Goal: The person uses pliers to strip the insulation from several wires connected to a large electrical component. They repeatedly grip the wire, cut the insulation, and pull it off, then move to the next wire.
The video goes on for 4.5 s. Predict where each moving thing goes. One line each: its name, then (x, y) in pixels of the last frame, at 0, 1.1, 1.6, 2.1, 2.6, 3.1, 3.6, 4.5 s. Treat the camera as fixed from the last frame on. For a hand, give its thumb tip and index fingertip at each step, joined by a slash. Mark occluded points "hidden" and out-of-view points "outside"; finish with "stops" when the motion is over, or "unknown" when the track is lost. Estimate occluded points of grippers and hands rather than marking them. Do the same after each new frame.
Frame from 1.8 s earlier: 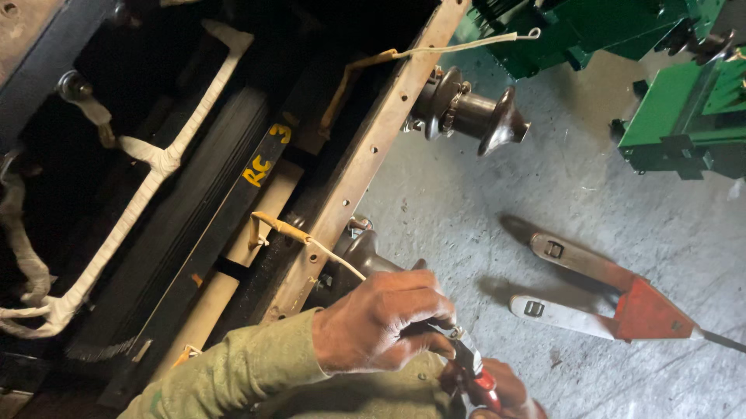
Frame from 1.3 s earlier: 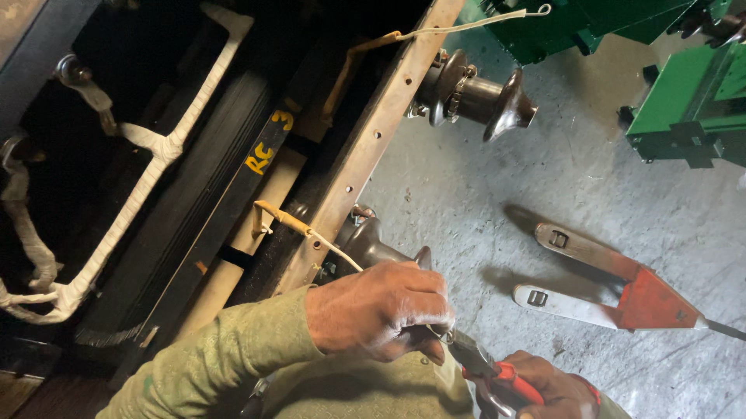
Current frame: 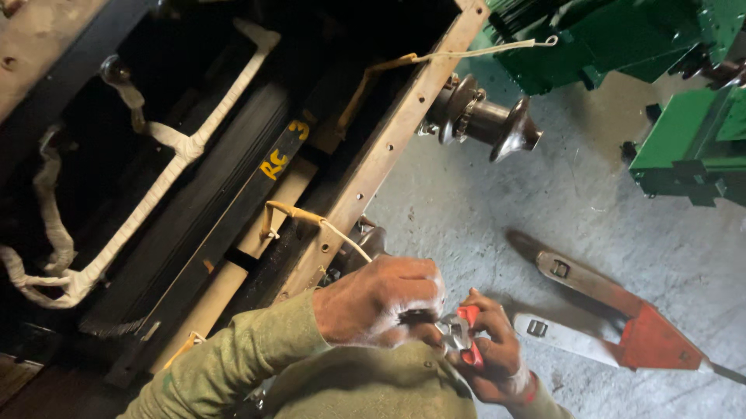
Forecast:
red-handled pliers: (463, 335) (436, 241) (466, 234) (440, 291) (452, 304) (476, 325) (469, 342) (484, 371)
cream wire with tan paper sleeve: (328, 226) outside stops
cream wire with tan paper sleeve: (184, 347) (184, 347) (76, 244) (283, 241) (308, 259) (331, 267) (332, 254) (333, 262)
left hand: (434, 343)/(429, 316) (115, 288)/(13, 273) (2, 237)/(23, 215) (375, 288)/(396, 269) (399, 316)/(423, 294) (428, 335)/(470, 315) (439, 340)/(476, 307) (441, 378)/(465, 340)
right hand: (447, 354)/(459, 346) (423, 284)/(419, 274) (446, 271)/(449, 269) (412, 319)/(433, 309) (416, 328)/(445, 315) (434, 332)/(464, 326) (438, 368)/(443, 328) outside/(473, 409)

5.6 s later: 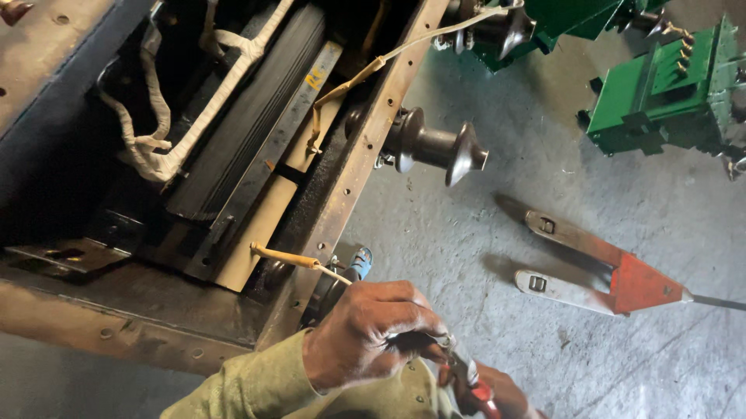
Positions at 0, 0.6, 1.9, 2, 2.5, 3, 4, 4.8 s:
red-handled pliers: (469, 378) (464, 377) (457, 346) (461, 347) (460, 338) (447, 238) hidden (370, 396)
cream wire with tan paper sleeve: (330, 272) (332, 273) (343, 255) (344, 255) (336, 262) hidden hidden hidden
left hand: (437, 354)/(441, 330) (444, 359)/(446, 332) (427, 351)/(430, 329) (425, 347)/(434, 328) (411, 342)/(423, 326) (352, 200)/(339, 179) (386, 336)/(346, 339) outside
right hand: (468, 379)/(442, 377) (451, 416)/(442, 369) (450, 370)/(462, 359) (453, 363)/(468, 354) (457, 346)/(465, 337) (430, 252)/(437, 249) (406, 205)/(409, 196) (410, 405)/(393, 398)

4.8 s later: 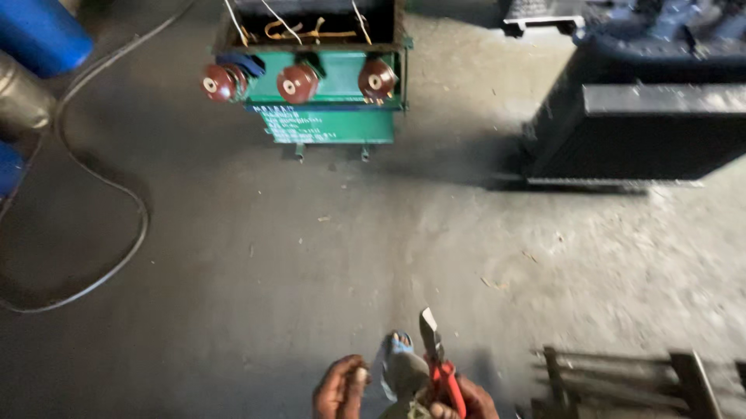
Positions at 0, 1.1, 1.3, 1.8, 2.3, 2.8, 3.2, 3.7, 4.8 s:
red-handled pliers: (441, 363) (463, 116) (475, 115) (448, 113) (434, 92) (434, 95) (434, 88) (426, 92) (419, 102)
bent wire with yellow paper sleeve: (361, 23) (361, 23) (402, 51) (410, 47) (420, 36) (421, 27) (422, 23) (417, 27) (418, 32)
left hand: (363, 369)/(364, 359) (383, 39)/(382, 36) (396, 59)/(394, 56) (427, 62)/(429, 60) (426, 54)/(431, 50) (427, 45)/(434, 38) (427, 40)/(434, 31) (422, 39)/(434, 36) (414, 35)/(422, 37)
right hand: (434, 401)/(435, 386) (447, 131)/(452, 133) (458, 128)/(463, 130) (432, 116)/(440, 114) (419, 95)/(429, 88) (421, 99)/(429, 91) (421, 93)/(430, 84) (411, 92)/(418, 92) (427, 88)/(418, 103)

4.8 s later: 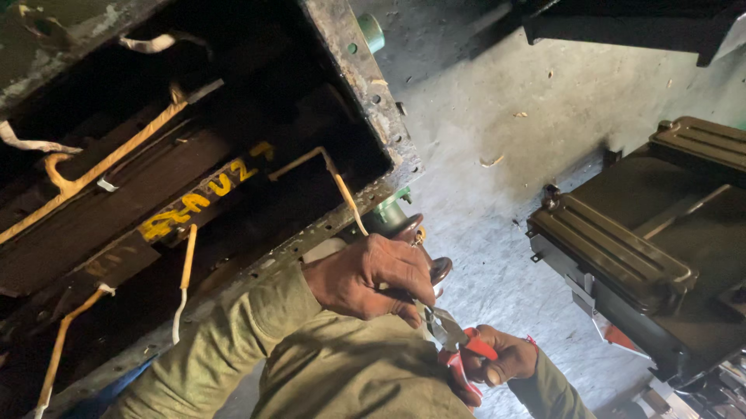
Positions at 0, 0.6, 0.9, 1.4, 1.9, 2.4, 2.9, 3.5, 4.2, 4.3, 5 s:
red-handled pliers: (457, 343) (448, 331) (436, 322) (455, 331) (443, 338) (458, 335) (450, 309) (457, 309) (482, 267) (489, 252) (398, 255)
bent wire with yellow paper sleeve: (350, 201) (337, 195) (335, 196) (333, 198) (346, 194) (347, 189) (361, 188) (365, 192) (335, 206) (310, 188) (314, 102)
white wire with yellow paper sleeve: (183, 291) (183, 291) (183, 291) (183, 291) (183, 291) (183, 291) (183, 291) (183, 291) (183, 291) (183, 291) (64, 232)
left hand: (411, 328)/(428, 305) (424, 309)/(433, 289) (427, 302)/(431, 283) (419, 307)/(426, 288) (422, 310)/(426, 296) (404, 307)/(419, 298) (415, 309)/(412, 291) (416, 317)/(421, 299) (403, 284)/(426, 237) (385, 263)/(377, 212) (71, 268)/(26, 246)
right hand: (495, 383)/(472, 373) (425, 355)/(435, 339) (414, 352)/(421, 336) (473, 384)/(442, 340) (437, 381)/(428, 342) (474, 389)/(449, 352) (443, 346)/(456, 331) (452, 316)/(461, 309) (470, 311)/(469, 290) (472, 294)/(471, 278) (388, 295)/(389, 280)

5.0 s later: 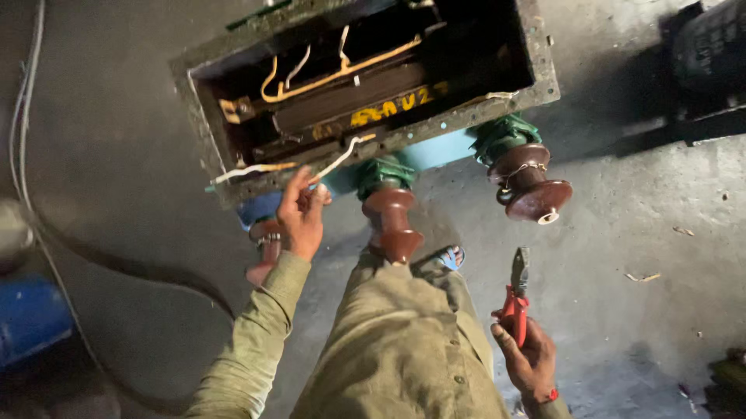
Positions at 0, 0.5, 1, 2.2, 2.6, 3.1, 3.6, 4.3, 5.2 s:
red-handled pliers: (518, 297) (456, 262) (447, 243) (428, 255) (422, 273) (478, 236) (475, 257) (441, 287) (442, 284)
white wire with yellow paper sleeve: (332, 165) (405, 146) (414, 160) (396, 170) (401, 176) (397, 180) (407, 178) (410, 165) (411, 165)
left hand: (322, 187)/(308, 166) (430, 183)/(438, 173) (441, 210)/(455, 207) (432, 245)/(430, 226) (440, 246)/(418, 224) (415, 227)/(417, 230) (416, 229)/(444, 230) (436, 220)/(439, 218) (432, 232)/(451, 220)
right hand: (497, 329)/(500, 318) (428, 290)/(442, 280) (415, 261)/(437, 255) (398, 269)/(414, 265) (409, 275)/(403, 268) (437, 247)/(433, 239) (436, 244)/(442, 237) (418, 288)/(438, 293) (417, 280)/(441, 286)

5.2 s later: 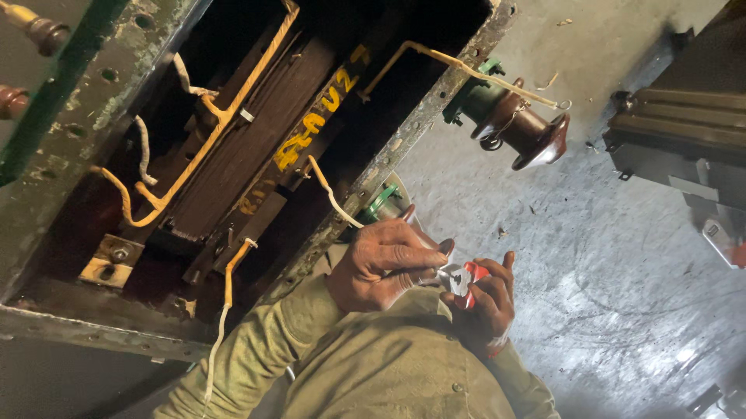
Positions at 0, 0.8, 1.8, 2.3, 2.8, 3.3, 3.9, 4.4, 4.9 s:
red-handled pliers: (464, 280) (465, 292) (486, 316) (480, 311) (469, 306) (487, 303) (484, 307) (496, 306) (482, 302)
left hand: (432, 280)/(443, 261) (435, 286)/(447, 253) (427, 305)/(431, 286) (434, 296)/(441, 272) (433, 287)/(435, 269) (438, 288)/(434, 270) (434, 296)/(434, 275) (419, 291)/(427, 278) (417, 288)/(438, 273)
right hand: (439, 291)/(467, 286) (449, 312)/(461, 294) (520, 340)/(514, 338) (474, 349)/(465, 313) (462, 342)/(458, 317) (500, 345)/(474, 312) (489, 347)/(483, 324) (509, 345)/(520, 336) (478, 322)/(484, 313)

